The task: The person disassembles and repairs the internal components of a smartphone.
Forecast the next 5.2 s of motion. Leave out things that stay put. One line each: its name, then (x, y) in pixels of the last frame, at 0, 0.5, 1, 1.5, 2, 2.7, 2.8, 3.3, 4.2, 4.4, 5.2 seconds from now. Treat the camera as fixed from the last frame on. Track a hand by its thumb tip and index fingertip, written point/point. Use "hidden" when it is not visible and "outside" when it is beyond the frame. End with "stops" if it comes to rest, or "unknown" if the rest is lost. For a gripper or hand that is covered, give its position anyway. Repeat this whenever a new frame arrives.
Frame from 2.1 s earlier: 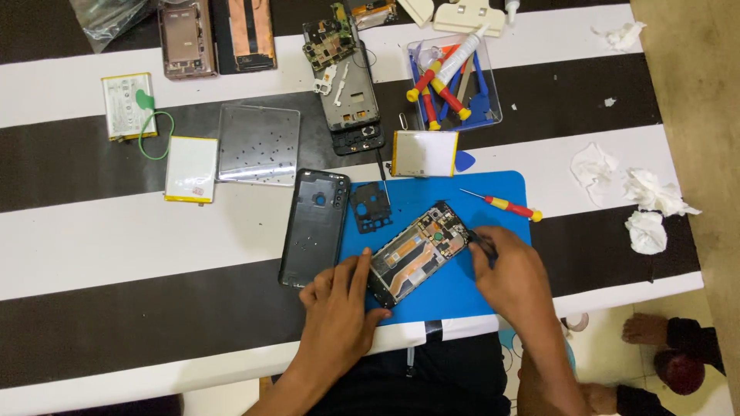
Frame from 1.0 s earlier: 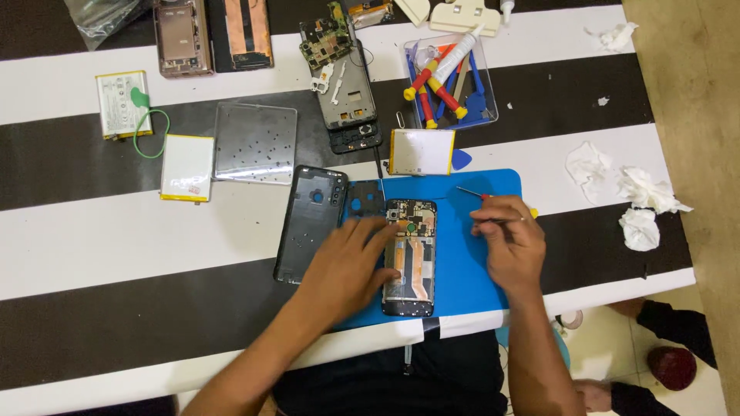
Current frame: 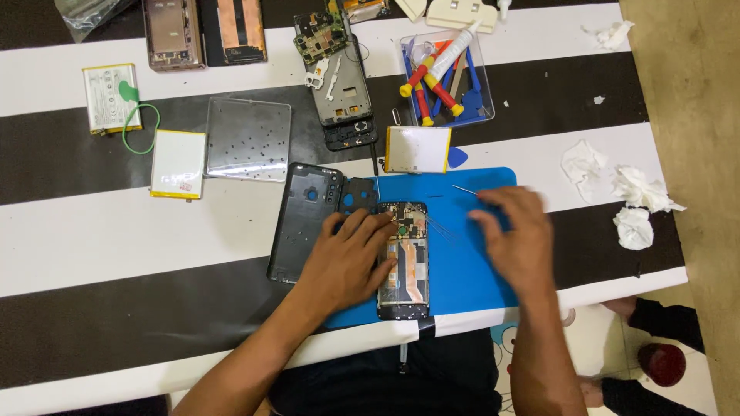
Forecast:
metal tweezers: (443, 231) (443, 231) (472, 239) (459, 206) (454, 205) (452, 202) (453, 202) (452, 201) (341, 197) (335, 202) (347, 207)
red and yellow screwdriver: (483, 196) (491, 212) (497, 216) stops
left hand: (393, 261)/(393, 225) (392, 254)/(393, 229) (389, 252)/(391, 229) (388, 251)/(390, 229) (387, 252)/(391, 230) (388, 253)/(390, 230) (388, 253)/(390, 231) (389, 253)/(391, 231) (282, 191)/(277, 176) (280, 192)/(276, 178) (311, 237)/(318, 202)
right hand: (469, 220)/(479, 197) (483, 219)/(495, 203) (450, 241)/(459, 230) (446, 215)/(447, 211) (442, 215)/(444, 209) (438, 213)/(442, 210) (438, 212)/(443, 211) (437, 209)/(443, 209) (325, 218)/(337, 215) (321, 222)/(328, 215) (334, 222)/(335, 210)

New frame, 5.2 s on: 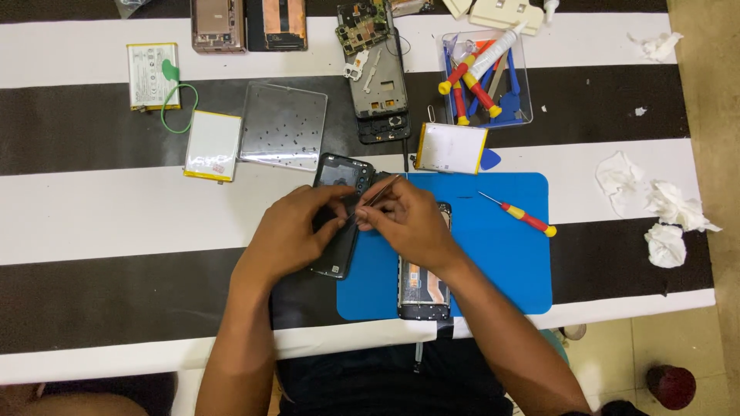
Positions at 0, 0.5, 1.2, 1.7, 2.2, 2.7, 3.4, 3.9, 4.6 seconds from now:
metal tweezers: (377, 196) (477, 183) (482, 219) (483, 217) (488, 218) (490, 216) (488, 216) (490, 212) (486, 209)
left hand: (340, 224)/(349, 189) (335, 227)/(345, 205) (309, 233)/(303, 214) (315, 248)/(305, 226) (438, 149)/(450, 113) (439, 156)/(451, 147) (445, 182)/(451, 168) (414, 205)/(415, 191) (414, 242)/(422, 217)
right hand: (363, 210)/(365, 199) (449, 194)/(454, 182) (466, 227)/(473, 217) (469, 223)/(474, 213) (473, 223)/(477, 212) (475, 222)/(479, 210) (474, 222)/(480, 209) (480, 216)/(483, 205) (470, 213)/(477, 204)

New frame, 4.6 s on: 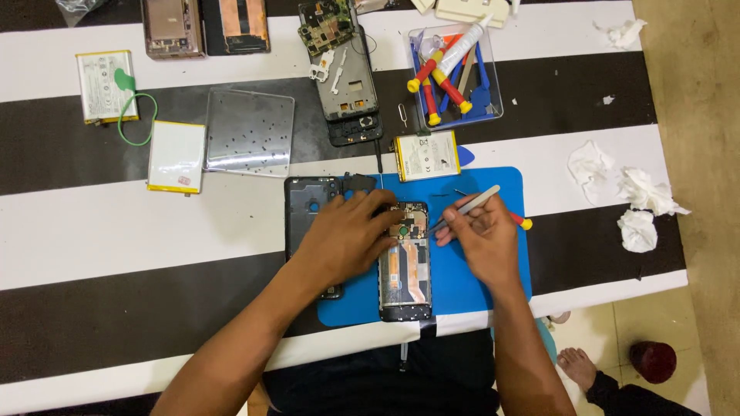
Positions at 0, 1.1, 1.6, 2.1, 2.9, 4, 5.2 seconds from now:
metal tweezers: (465, 209) (459, 203) (458, 203) (458, 200) (474, 194) (481, 186) (466, 204)
small round green component with flex cable: (404, 231) (404, 231) (404, 231) (404, 231) (415, 228) (429, 212) (425, 200)
left hand: (395, 247)/(402, 221) (395, 245)/(401, 223) (400, 243)/(400, 225) (399, 244)/(401, 226) (395, 231)/(401, 216) (342, 191)/(349, 175) (389, 260)/(399, 208)
right hand: (449, 214)/(456, 204) (439, 213)/(448, 202) (439, 211)/(449, 199) (438, 209)/(449, 196) (458, 198)/(468, 187) (468, 184)/(476, 178) (449, 209)/(459, 197)

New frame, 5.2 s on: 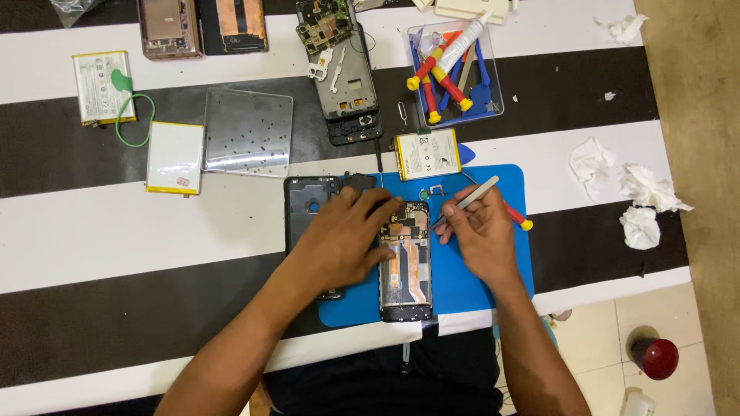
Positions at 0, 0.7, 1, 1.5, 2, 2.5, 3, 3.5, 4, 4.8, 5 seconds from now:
metal tweezers: (466, 201) (474, 201) (465, 185) (460, 181) (470, 225) (439, 264) (439, 229) (438, 221) stops
left hand: (389, 258)/(399, 205) (393, 245)/(397, 205) (395, 243)/(402, 211) (394, 243)/(403, 215) (364, 208)/(372, 186) (370, 217)/(378, 198) (380, 241)/(391, 222) stops
right hand: (449, 207)/(458, 194) (455, 203)/(469, 193) (447, 190)/(458, 179) (446, 184)/(456, 174) (444, 225)/(461, 215) (415, 257)/(436, 253) (421, 232)/(436, 223) (420, 228)/(430, 219) (421, 228)/(434, 219) (418, 227)/(427, 220) (416, 225)/(425, 221)

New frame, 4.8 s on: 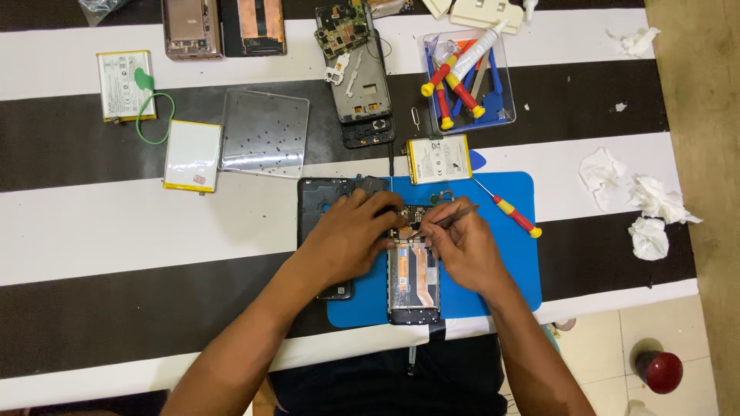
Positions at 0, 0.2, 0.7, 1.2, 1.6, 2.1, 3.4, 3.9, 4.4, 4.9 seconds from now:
metal tweezers: (446, 221) (447, 222) (447, 220) (446, 222) (468, 223) (462, 222) (440, 226) (441, 225) (447, 225) (470, 228)
right hand: (428, 227)/(438, 221) (427, 225)/(435, 222) (427, 224)/(436, 220) (427, 225)/(437, 221) (442, 225)/(455, 219) (438, 228)/(449, 222) (421, 231)/(432, 225) (420, 231)/(432, 226) (425, 230)/(437, 222) (448, 230)/(463, 223)

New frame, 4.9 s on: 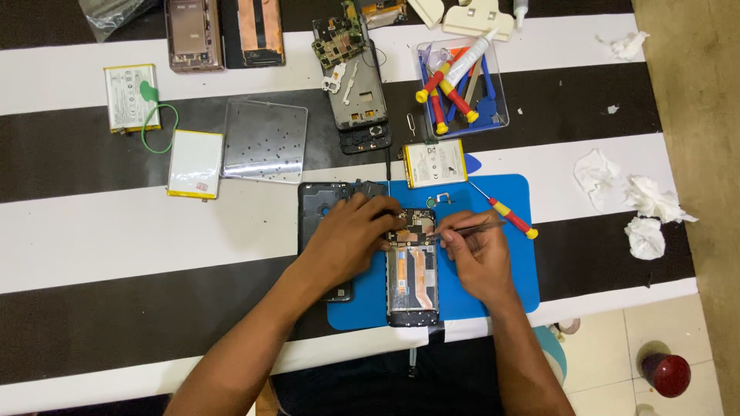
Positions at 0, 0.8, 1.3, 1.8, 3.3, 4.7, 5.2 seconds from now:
metal tweezers: (468, 230) (467, 225) (469, 224) (467, 224) (480, 234) (469, 258) (457, 262)
left hand: (386, 247)/(402, 227) (382, 245)/(410, 242) (385, 243)/(407, 238) (382, 238)/(409, 236) (393, 252)/(417, 242) (386, 255)/(414, 251) (377, 249)/(403, 246)
right hand: (446, 233)/(461, 225) (444, 229)/(457, 221) (446, 227)/(459, 220) (444, 229)/(457, 221) (456, 238)/(468, 232) (448, 248)/(463, 251) (438, 258)/(453, 257)

